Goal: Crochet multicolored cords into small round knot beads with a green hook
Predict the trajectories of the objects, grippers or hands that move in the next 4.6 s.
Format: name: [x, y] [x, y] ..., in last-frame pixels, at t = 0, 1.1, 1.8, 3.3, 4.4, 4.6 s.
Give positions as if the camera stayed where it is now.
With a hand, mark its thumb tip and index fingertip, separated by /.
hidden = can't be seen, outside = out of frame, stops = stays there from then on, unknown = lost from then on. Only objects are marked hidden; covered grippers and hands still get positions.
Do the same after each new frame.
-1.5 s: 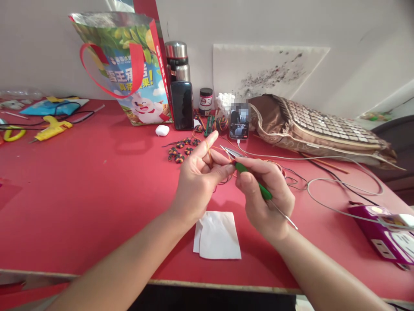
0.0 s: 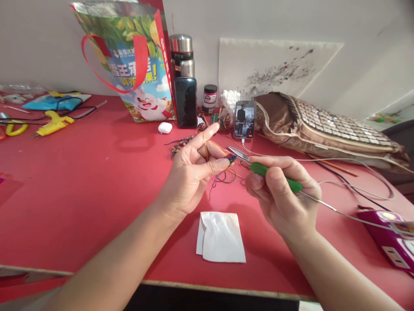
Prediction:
green-handled crochet hook: [275, 177] [287, 176] [271, 168] [258, 187] [263, 172] [268, 174]
multicolored cord crochet piece: [232, 159] [229, 172] [239, 158] [234, 170] [238, 172] [243, 183]
left hand: [235, 157]/[222, 124] [229, 171]/[238, 135] [247, 161]/[229, 126] [244, 170]/[218, 126] [243, 172]/[237, 130] [250, 184]/[250, 139]
right hand: [268, 168]/[257, 163] [281, 168]/[264, 169] [268, 154]/[252, 158] [241, 178]/[232, 170] [267, 150]/[246, 166] [270, 146]/[252, 173]

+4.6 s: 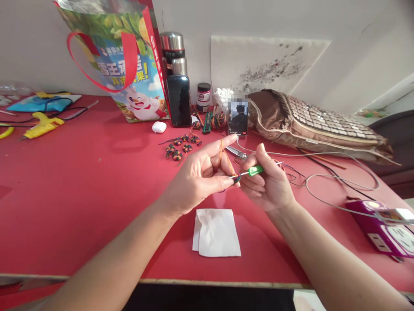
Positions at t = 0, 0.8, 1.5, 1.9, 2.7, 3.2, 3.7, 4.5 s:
green-handled crochet hook: [259, 169] [261, 185] [255, 191] [257, 180] [256, 169] [269, 169] [278, 172] [279, 174]
multicolored cord crochet piece: [235, 179] [227, 175] [233, 173] [230, 172] [229, 167] [235, 182] [234, 187] [230, 179]
left hand: [241, 179]/[241, 136] [233, 172]/[237, 137] [238, 169]/[234, 135] [236, 175]/[238, 133] [235, 173]/[225, 129] [243, 190]/[241, 137] [240, 194]/[247, 144] [233, 184]/[231, 139]
right hand: [260, 142]/[244, 170] [240, 175]/[230, 167] [235, 178]/[222, 159] [238, 174]/[237, 169] [252, 154]/[238, 163] [259, 149]/[249, 171] [261, 152]/[255, 174] [256, 152]/[250, 172]

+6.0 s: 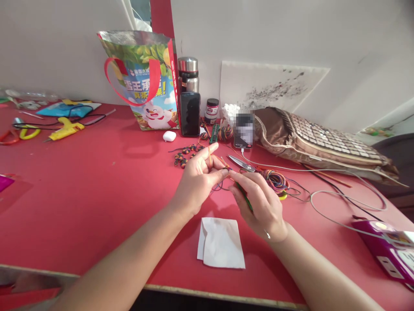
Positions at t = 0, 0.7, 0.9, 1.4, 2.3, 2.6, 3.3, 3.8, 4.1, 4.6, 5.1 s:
green-handled crochet hook: [243, 194] [256, 198] [265, 191] [277, 185] [263, 177] [262, 177] [248, 173] [241, 164] [233, 158] [253, 187] [244, 177]
multicolored cord crochet piece: [228, 170] [223, 169] [223, 172] [230, 180] [236, 167] [237, 164] [223, 159] [218, 157] [213, 154] [233, 174] [225, 165]
left hand: [234, 168]/[218, 144] [224, 170]/[227, 131] [223, 172]/[233, 136] [229, 182]/[243, 142] [238, 168]/[232, 136] [241, 164]/[232, 138] [224, 153]/[219, 135] [219, 152]/[214, 135] [213, 151]/[207, 135] [233, 168]/[229, 148] [223, 160]/[221, 143]
right hand: [233, 187]/[224, 174] [238, 188]/[230, 181] [246, 182]/[237, 184] [255, 176]/[250, 183] [257, 165]/[246, 164] [257, 166]/[247, 164] [217, 189]/[215, 174] [214, 194]/[226, 211] [218, 193]/[226, 208] [227, 178]/[236, 189] [218, 187]/[221, 198]

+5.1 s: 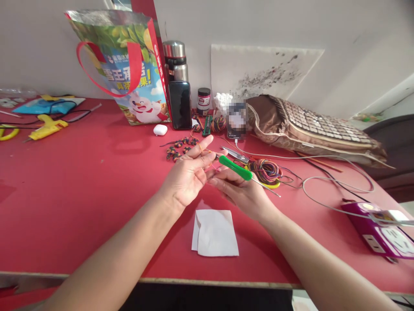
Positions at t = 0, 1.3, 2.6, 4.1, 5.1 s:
green-handled crochet hook: [235, 168] [248, 173] [244, 178] [255, 171] [260, 170]
multicolored cord crochet piece: [216, 157] [223, 158] [225, 160] [217, 154] [220, 162]
left hand: [214, 152]/[212, 135] [224, 154]/[220, 136] [230, 158]/[217, 130] [220, 154]/[211, 125] [220, 154]/[218, 131]
right hand: [209, 179]/[213, 190] [243, 167]/[234, 159] [235, 174]/[229, 158] [248, 167]/[242, 156] [256, 165]/[249, 159]

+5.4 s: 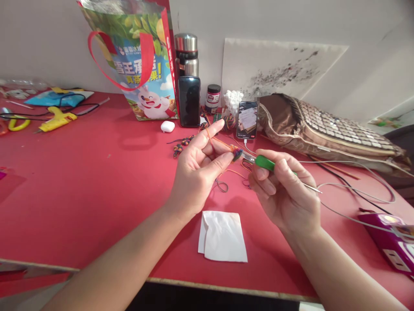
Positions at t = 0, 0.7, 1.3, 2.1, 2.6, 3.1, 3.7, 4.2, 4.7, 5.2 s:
green-handled crochet hook: [273, 168] [279, 168] [285, 171] [287, 174] [291, 173] [272, 166] [269, 164] [276, 174] [283, 176] [284, 175]
multicolored cord crochet piece: [237, 155] [236, 153] [234, 155] [233, 161] [237, 168] [242, 156] [236, 152] [242, 157] [250, 161] [250, 158]
left hand: [240, 150]/[229, 123] [240, 151]/[230, 119] [237, 153]/[232, 119] [235, 158]/[236, 123] [242, 162]/[245, 132] [245, 158]/[239, 127] [241, 154]/[227, 126] [245, 157]/[233, 144] [251, 162]/[235, 151] [252, 160]/[237, 158]
right hand: [276, 160]/[263, 153] [278, 162]/[266, 154] [281, 167]/[272, 159] [280, 169]/[273, 161] [290, 169]/[277, 162] [271, 155]/[259, 153] [268, 156]/[259, 150] [266, 164]/[257, 151] [270, 166]/[251, 157] [270, 166]/[260, 162]

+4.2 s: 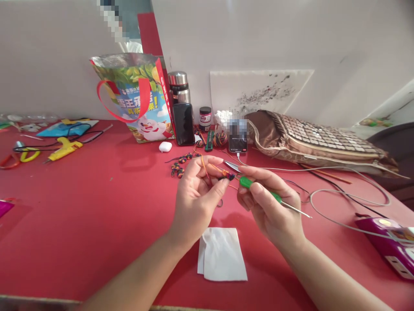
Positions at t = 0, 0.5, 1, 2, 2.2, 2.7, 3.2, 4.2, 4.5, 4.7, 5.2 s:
green-handled crochet hook: [260, 190] [265, 192] [265, 191] [263, 200] [259, 201] [259, 197] [266, 194] [280, 189] [281, 189] [282, 189] [279, 190]
left hand: [232, 176]/[220, 165] [236, 181]/[222, 172] [236, 179]/[224, 178] [228, 177]/[227, 184] [225, 177]/[224, 186] [226, 178]/[223, 185] [229, 176]/[220, 178] [232, 179]/[222, 179] stops
right hand: [250, 181]/[243, 170] [253, 184]/[236, 176] [252, 184]/[245, 180] [241, 194]/[241, 187] [236, 195]/[237, 186] [237, 191]/[236, 186] [246, 188]/[242, 183] [263, 186]/[259, 181] stops

